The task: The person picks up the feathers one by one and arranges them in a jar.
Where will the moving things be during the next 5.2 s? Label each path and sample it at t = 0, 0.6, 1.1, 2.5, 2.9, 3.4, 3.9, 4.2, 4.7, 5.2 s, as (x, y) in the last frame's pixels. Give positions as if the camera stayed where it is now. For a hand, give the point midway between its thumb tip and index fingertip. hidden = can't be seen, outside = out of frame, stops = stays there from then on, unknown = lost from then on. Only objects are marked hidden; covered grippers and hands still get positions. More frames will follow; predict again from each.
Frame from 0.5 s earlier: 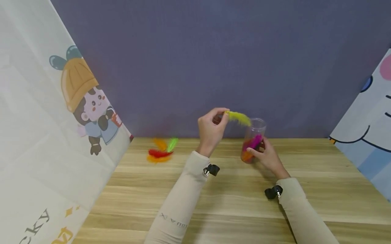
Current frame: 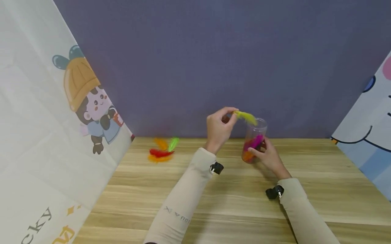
yellow feather: (247, 117) (253, 120) (253, 124) (255, 127) (253, 133) (257, 139) stops
left hand: (240, 112) (247, 115) (250, 120) (256, 119) (258, 120) (254, 120) (240, 131) (225, 140) (197, 151) (178, 154)

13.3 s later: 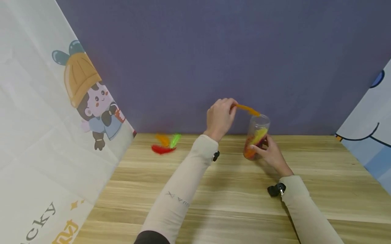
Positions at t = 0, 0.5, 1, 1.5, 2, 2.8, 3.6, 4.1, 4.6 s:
long orange feather: (248, 109) (252, 116) (251, 117) (253, 119) (259, 139) stops
left hand: (240, 105) (244, 110) (247, 110) (251, 111) (249, 113) (231, 134) (201, 146) (188, 145) (172, 149)

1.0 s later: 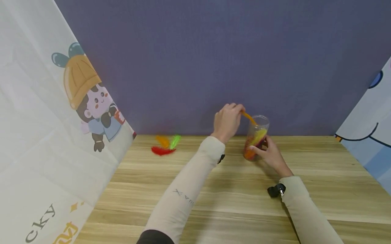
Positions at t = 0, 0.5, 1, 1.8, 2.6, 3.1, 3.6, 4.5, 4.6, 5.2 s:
long orange feather: (250, 118) (252, 120) (258, 139) stops
red feather: (162, 151) (162, 151) (162, 151) (162, 151) (162, 151) (162, 151) (162, 151) (172, 150) (172, 149) (171, 139)
left hand: (246, 111) (250, 112) (248, 113) (230, 135) (201, 147) (188, 146) (172, 150) (165, 153) (165, 153) (169, 140)

